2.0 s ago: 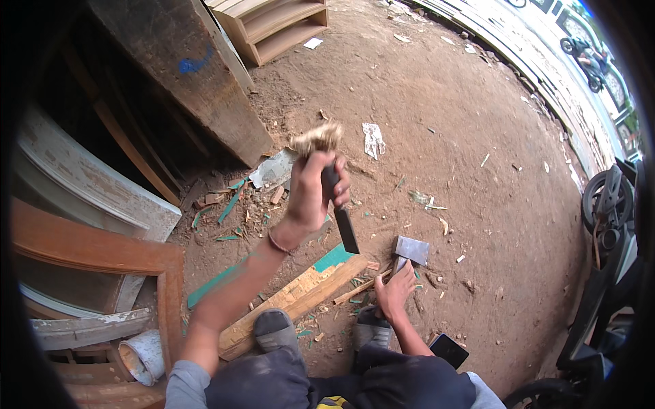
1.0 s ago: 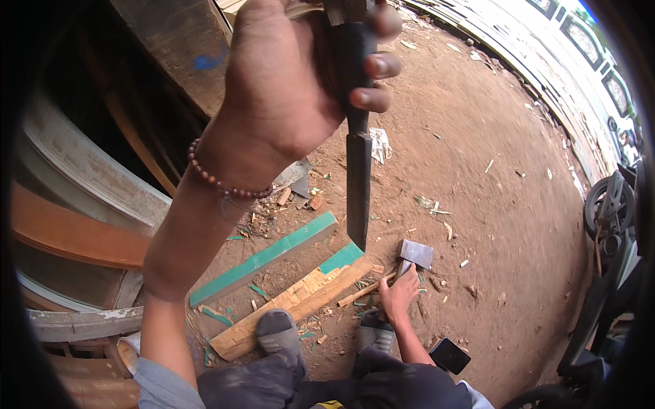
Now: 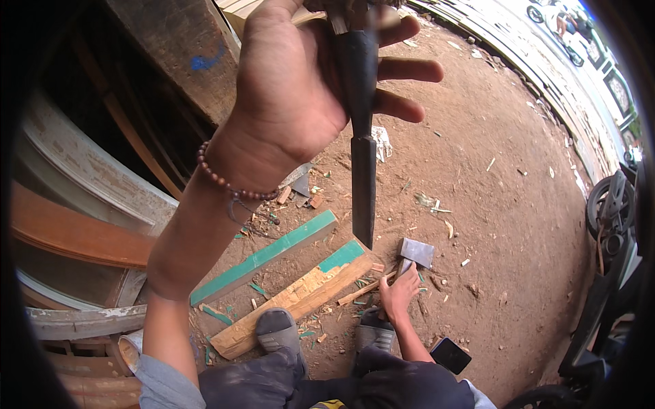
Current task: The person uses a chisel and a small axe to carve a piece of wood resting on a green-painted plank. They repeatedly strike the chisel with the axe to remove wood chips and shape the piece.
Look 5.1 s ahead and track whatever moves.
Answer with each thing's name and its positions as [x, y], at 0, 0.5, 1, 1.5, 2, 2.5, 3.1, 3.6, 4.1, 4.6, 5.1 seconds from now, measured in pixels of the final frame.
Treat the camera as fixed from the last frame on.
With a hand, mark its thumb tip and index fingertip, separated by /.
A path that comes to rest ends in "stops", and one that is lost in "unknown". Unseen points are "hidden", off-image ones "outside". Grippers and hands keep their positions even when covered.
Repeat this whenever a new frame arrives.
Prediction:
chisel with frayed wooden handle: [360, 107] [358, 109] [360, 109] [358, 110] [353, 117] [348, 158] [290, 236] [304, 234] [314, 237] [309, 241] [290, 238]
small axe: [407, 266] [407, 266] [407, 266] [407, 266] [407, 266] [404, 252] [393, 266] [385, 265] [388, 267] [388, 268] [324, 212]
left hand: outside/[393, 1] outside/[392, 1] outside/[389, 6] outside/[393, 6] outside/[379, 14] [321, 54]/[372, 83] [286, 209]/[291, 217] [298, 210]/[302, 219] [304, 209]/[311, 221] [310, 215]/[310, 222] [295, 225]/[297, 240]
right hand: [384, 278]/[416, 263] [385, 278]/[416, 263] [385, 278]/[417, 262] [386, 276]/[417, 263] [386, 283]/[416, 269] [389, 261]/[412, 252] [390, 257]/[383, 259] [381, 254]/[374, 258] [384, 257]/[377, 260] [380, 257]/[376, 261] [295, 213]/[310, 212]

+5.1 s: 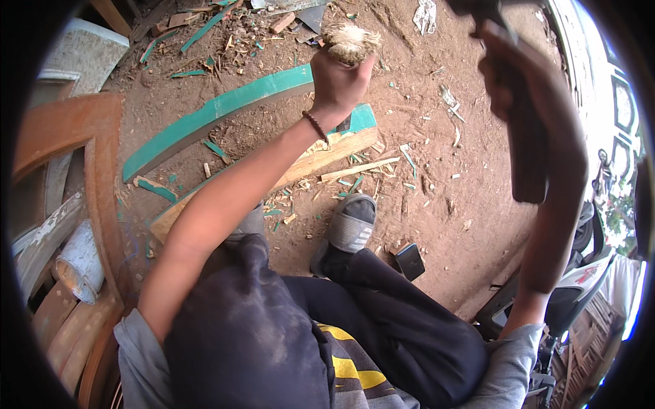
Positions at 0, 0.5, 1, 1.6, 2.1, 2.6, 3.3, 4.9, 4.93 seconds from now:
chisel with frayed wooden handle: [346, 70] [301, 78] [291, 78] [289, 74] [292, 81] [309, 81] [363, 99] [350, 105] [349, 103]
small axe: [512, 72] outside outside outside outside [370, 32] [504, 133] [417, 72] [422, 58]
left hand: [371, 50]/[361, 76] [325, 54]/[323, 66] [305, 47]/[305, 55] [300, 43]/[300, 47] [296, 45]/[295, 59] [321, 44]/[322, 52] [386, 69]/[380, 87] [375, 63]/[372, 65] [373, 63]/[372, 66]
right hand: [478, 36]/[473, 49] outside outside outside outside [357, 41]/[366, 51] [495, 134]/[486, 138] [396, 73]/[411, 80] [405, 63]/[416, 70]

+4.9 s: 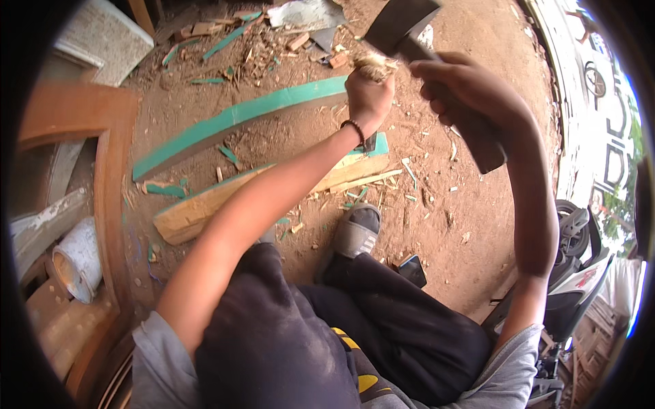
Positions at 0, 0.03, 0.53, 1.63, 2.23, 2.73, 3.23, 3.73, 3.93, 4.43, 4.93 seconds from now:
chisel with frayed wooden handle: [372, 102] [371, 101] [374, 102] [373, 98] [384, 107] [387, 108] [390, 111] [415, 115] [423, 123] [443, 125] [436, 125]
small axe: [430, 66] [435, 57] [429, 66] [425, 64] [433, 56] [435, 62] [436, 80] [487, 99] [486, 107] [494, 104] [473, 101]
left hand: [392, 69]/[389, 71] [391, 70]/[389, 72] [390, 71]/[388, 72] [386, 70]/[386, 76] [398, 77]/[395, 87] [399, 85]/[397, 92] [406, 91]/[407, 96] [429, 90]/[428, 93] [436, 97]/[434, 100] [457, 103]/[455, 107] [452, 103]/[449, 101]
right hand: [417, 67]/[424, 75] [422, 60]/[428, 68] [422, 68]/[424, 70] [427, 65]/[424, 61] [432, 55]/[431, 54] [443, 60]/[440, 58] [452, 79]/[445, 77] [503, 98]/[496, 98] [508, 111]/[500, 112] [523, 112]/[514, 112] [514, 115]/[503, 108]

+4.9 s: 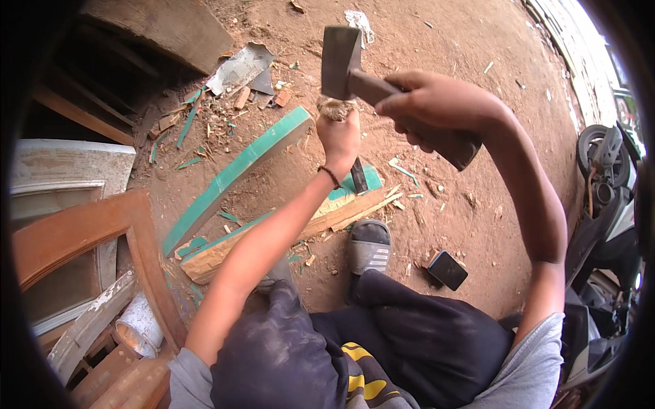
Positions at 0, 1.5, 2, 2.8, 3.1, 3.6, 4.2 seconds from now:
chisel with frayed wooden handle: [348, 146] [263, 202] [234, 235] [231, 253] [222, 260] [221, 233] [266, 168]
small axe: [381, 94] [444, 141] stops
partly carved wood piece with green paint: [285, 223] [285, 223] [285, 223] [285, 223] [285, 223] [286, 218] [299, 207]
long thin wood splinter: [366, 212] [366, 212] [365, 210] [361, 220] [361, 222] [292, 56] [292, 56]
left hand: [355, 112]/[354, 110] [278, 160]/[270, 170] [239, 192]/[230, 212] [233, 210]/[228, 224] [218, 217]/[214, 235] [218, 188]/[213, 206] [266, 134]/[263, 144]
right hand: [383, 108]/[384, 99] [450, 169]/[450, 168] [375, 246]/[378, 222] [372, 241]/[372, 234] [367, 249]/[368, 245] [373, 195]/[379, 177] [398, 147]/[396, 137]

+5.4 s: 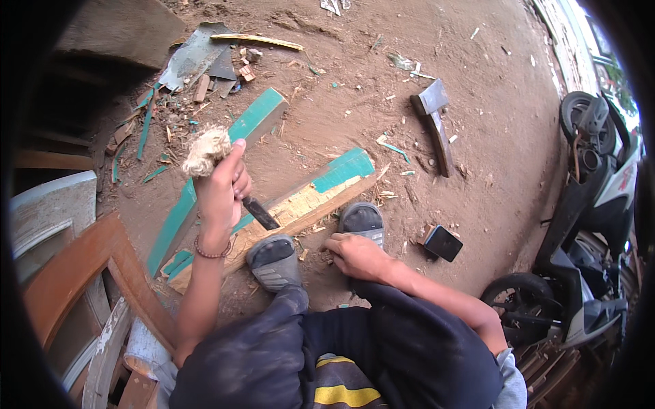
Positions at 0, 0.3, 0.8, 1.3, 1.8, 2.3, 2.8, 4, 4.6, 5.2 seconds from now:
chisel with frayed wooden handle: [238, 191] [259, 178] [253, 213] [251, 271] [545, 160] [477, 129] [445, 121] [390, 144] [396, 142] [356, 142]
small axe: [435, 122] [435, 122] [435, 122] [433, 123] [432, 122] [423, 111] [412, 119] [455, 155] [488, 46] [428, 73]
left hand: [240, 139]/[230, 169] [260, 127]/[257, 142] [255, 154]/[248, 177] [315, 115]/[259, 163] [574, 125]/[549, 139] [504, 99]/[488, 106] [461, 96]/[456, 102] [416, 125]/[412, 128] [412, 111]/[412, 124] [369, 102]/[372, 115]
right hand: [332, 256]/[329, 252] [340, 272]/[341, 267] [338, 286]/[333, 280] [486, 151]/[500, 132] [486, 147]/[497, 133] [460, 128]/[470, 119] [462, 99]/[456, 102] [453, 170]/[454, 170] [502, 73]/[487, 77] [395, 87]/[407, 84]

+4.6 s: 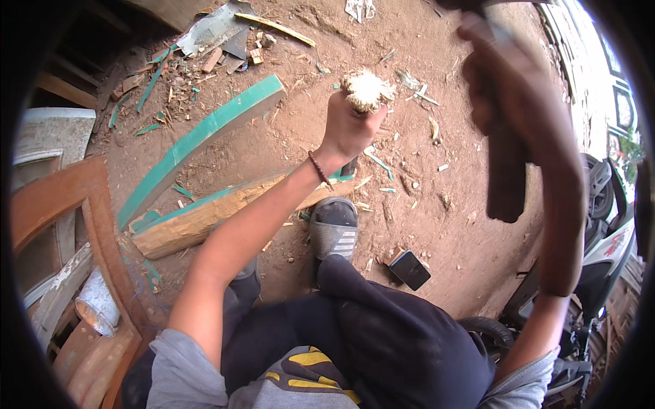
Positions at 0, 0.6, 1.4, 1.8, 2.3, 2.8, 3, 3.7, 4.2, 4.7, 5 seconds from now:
chisel with frayed wooden handle: [358, 125] [322, 121] [327, 117] [332, 124] [354, 113] [381, 113] [380, 111] [362, 117] [365, 113] stops
small axe: [496, 77] [367, 71] [434, 13] [381, 77] [467, 103] [501, 104] [540, 89] [430, 67] [427, 53] [426, 47] [442, 40]
left hand: [382, 97]/[379, 110] [344, 85]/[344, 97] [344, 90]/[337, 101] [357, 93]/[358, 93] [372, 82]/[366, 94] [403, 84]/[398, 97] [398, 81]/[392, 93] [385, 83]/[380, 91] [386, 83]/[381, 94] [382, 79]/[374, 88] [381, 81]/[373, 89]
right hand: [456, 38]/[453, 57] [356, 60]/[376, 65] outside [378, 83]/[380, 86] [463, 97]/[450, 100] [492, 95]/[483, 97] [507, 37]/[498, 46] [406, 67]/[413, 73] [405, 56]/[410, 60] [403, 53]/[407, 56] [405, 34]/[412, 41]

